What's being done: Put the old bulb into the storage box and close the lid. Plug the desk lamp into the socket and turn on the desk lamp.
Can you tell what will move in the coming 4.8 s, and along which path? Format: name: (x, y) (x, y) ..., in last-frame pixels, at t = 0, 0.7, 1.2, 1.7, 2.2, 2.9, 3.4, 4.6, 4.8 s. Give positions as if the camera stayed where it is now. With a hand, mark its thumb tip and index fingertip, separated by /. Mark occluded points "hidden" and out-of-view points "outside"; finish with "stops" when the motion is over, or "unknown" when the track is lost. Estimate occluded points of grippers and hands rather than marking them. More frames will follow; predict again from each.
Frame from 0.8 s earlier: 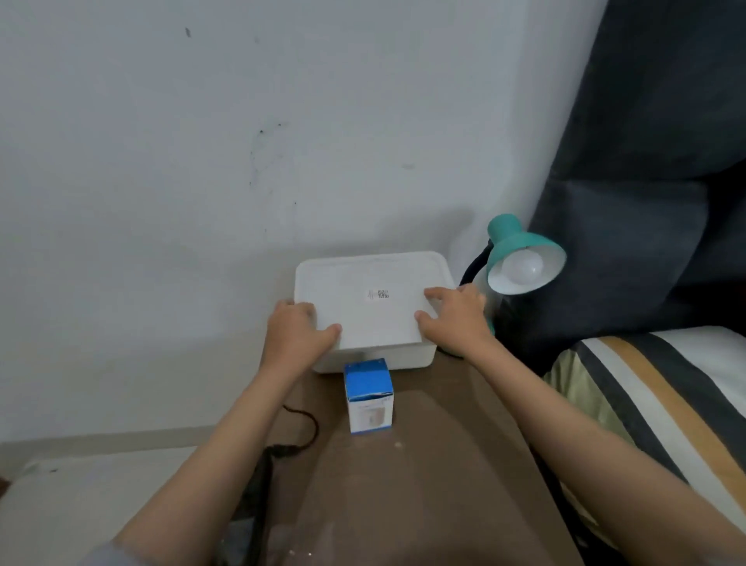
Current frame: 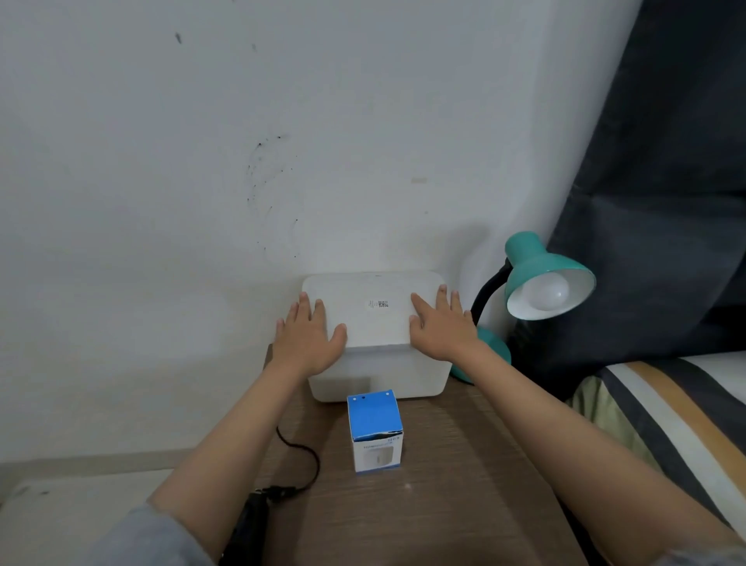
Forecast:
black lamp plug with cord: (280, 492) (280, 492) (281, 494) (283, 495) (282, 484) (253, 498) (237, 509) stops
left hand: (341, 323)/(318, 296) (342, 325)/(317, 299) (316, 420)/(295, 385) outside/(217, 547) outside/(216, 545) outside/(217, 545) outside/(215, 546) outside/(216, 552) outside/(215, 553)
right hand: (415, 315)/(416, 290) (410, 317)/(414, 293) (348, 409)/(347, 393) (297, 510)/(290, 488) (301, 489)/(300, 489) (249, 499)/(247, 497) (229, 509)/(240, 482) (235, 512)/(237, 500) (231, 520)/(236, 507)

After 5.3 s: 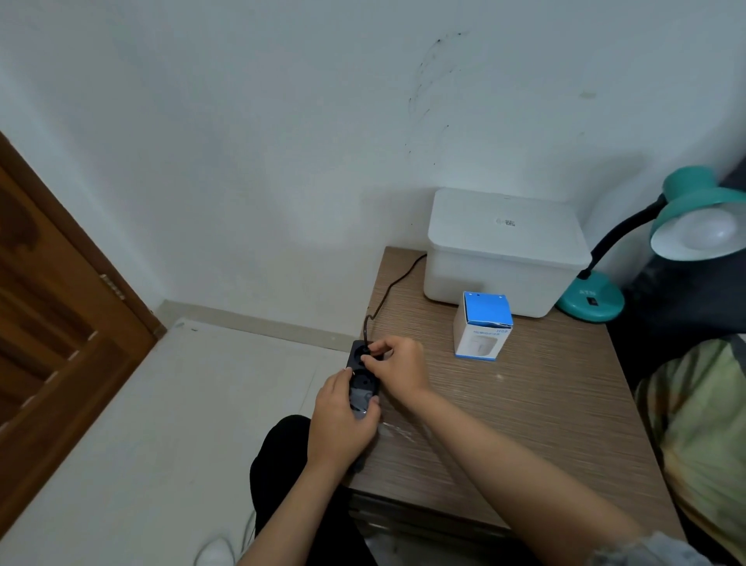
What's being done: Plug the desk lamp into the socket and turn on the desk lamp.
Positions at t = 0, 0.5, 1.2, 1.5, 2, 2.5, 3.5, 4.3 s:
left hand: (374, 398)/(355, 370) (416, 404)/(392, 372) (568, 375)/(553, 340) stops
right hand: (363, 356)/(369, 350) (450, 390)/(446, 381) (580, 338)/(596, 314) (576, 318)/(595, 299) (583, 320)/(595, 303) (586, 318)/(596, 296) (583, 317)/(597, 295) (589, 331)/(603, 308)

